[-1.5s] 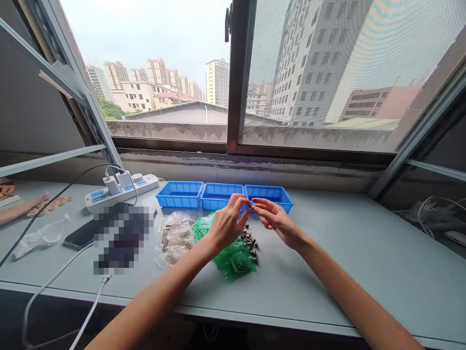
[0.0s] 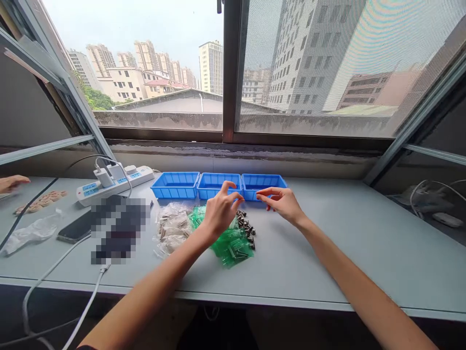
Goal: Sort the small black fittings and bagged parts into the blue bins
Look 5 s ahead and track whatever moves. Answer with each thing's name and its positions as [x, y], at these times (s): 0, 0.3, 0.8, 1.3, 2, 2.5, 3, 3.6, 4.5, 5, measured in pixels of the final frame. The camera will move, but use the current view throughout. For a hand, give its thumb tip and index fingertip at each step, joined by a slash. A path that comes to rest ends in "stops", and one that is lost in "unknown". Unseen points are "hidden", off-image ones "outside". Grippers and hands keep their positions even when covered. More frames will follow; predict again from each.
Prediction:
small black fitting: hidden hidden hidden hidden hidden hidden hidden [245, 208] [248, 200] [249, 197]
left hand: [240, 199]/[240, 202] [244, 199]/[241, 201] [246, 200]/[242, 202] [243, 203]/[242, 206] [245, 205]/[240, 207] [242, 201]/[241, 203] [243, 204]/[241, 205] [246, 203]/[242, 209] [243, 205]/[246, 202] [246, 198]/[248, 196]
right hand: [255, 196]/[255, 196] [248, 212]/[250, 215] [252, 211]/[249, 210] [253, 208]/[250, 208] [252, 213]/[249, 213] [254, 212]/[247, 211] [251, 214]/[247, 211] [249, 215]/[244, 211] [248, 203]/[246, 197] [249, 201]/[245, 193]

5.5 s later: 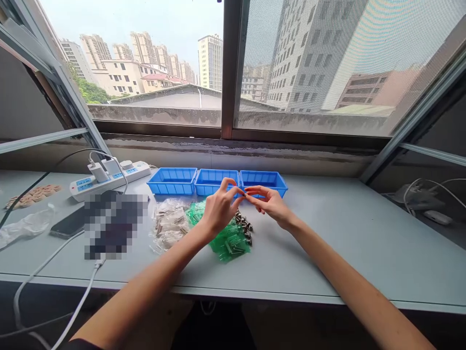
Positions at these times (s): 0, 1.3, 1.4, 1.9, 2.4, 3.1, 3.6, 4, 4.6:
small black fitting: hidden hidden hidden hidden hidden hidden [240, 210] [248, 205] [247, 198]
left hand: [242, 197]/[241, 194] [240, 199]/[238, 201] [240, 198]/[239, 200] [242, 197]/[239, 201] [243, 200]/[239, 206] [240, 197]/[235, 202] [240, 195]/[239, 197] [240, 198]/[242, 197] [245, 205]/[244, 206]
right hand: [245, 198]/[243, 191] [260, 183]/[261, 173] [256, 188]/[255, 176] [248, 211]/[241, 206] [240, 214]/[236, 215] [245, 210]/[244, 212] [242, 214]/[239, 214] [249, 208]/[246, 207] [248, 196]/[246, 194]

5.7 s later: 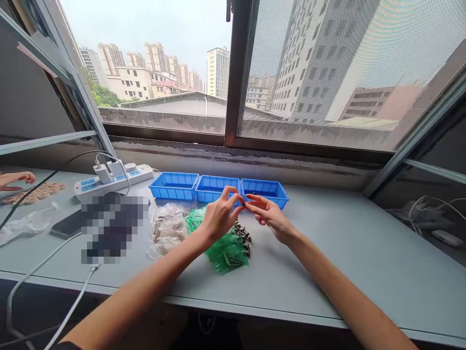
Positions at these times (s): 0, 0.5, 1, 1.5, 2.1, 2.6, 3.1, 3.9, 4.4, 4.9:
small black fitting: [245, 203] [245, 205] [253, 197] [248, 203] [246, 205] [244, 206] [243, 206] [243, 204] [242, 205] hidden
left hand: [242, 206]/[241, 201] [241, 207]/[239, 204] [240, 208]/[234, 211] [244, 211]/[235, 213] [242, 212]/[237, 215] [240, 209]/[239, 212] [239, 204]/[239, 202] [244, 204]/[239, 202] [241, 208]/[239, 204] [239, 207]/[235, 206]
right hand: [244, 205]/[243, 198] [246, 204]/[244, 196] [252, 199]/[251, 193] [248, 202]/[245, 198] [246, 204]/[247, 198] [243, 205]/[243, 200] [241, 206]/[241, 199] [243, 205]/[240, 201] [241, 206]/[240, 203] [262, 179]/[266, 177]

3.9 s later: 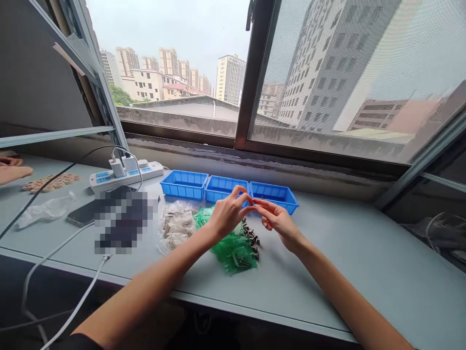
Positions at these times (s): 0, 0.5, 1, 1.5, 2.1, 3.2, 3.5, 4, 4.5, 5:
small black fitting: hidden hidden hidden hidden hidden [244, 215] [249, 211] [260, 201] stops
left hand: [254, 204]/[249, 203] [251, 209]/[249, 205] [249, 208]/[244, 207] [291, 208]/[282, 204] [257, 198]/[255, 200] [245, 201]/[234, 208] [252, 208]/[243, 212] [262, 203]/[257, 212] [256, 198]/[254, 210] [256, 199]/[258, 204]
right hand: [254, 206]/[250, 202] [253, 206]/[250, 204] [274, 181]/[277, 179] [141, 179]/[146, 182] [230, 158]/[230, 156] [248, 216]/[245, 216] [252, 212]/[248, 210] [257, 203]/[255, 203] [261, 199]/[256, 205] [261, 200]/[257, 200]

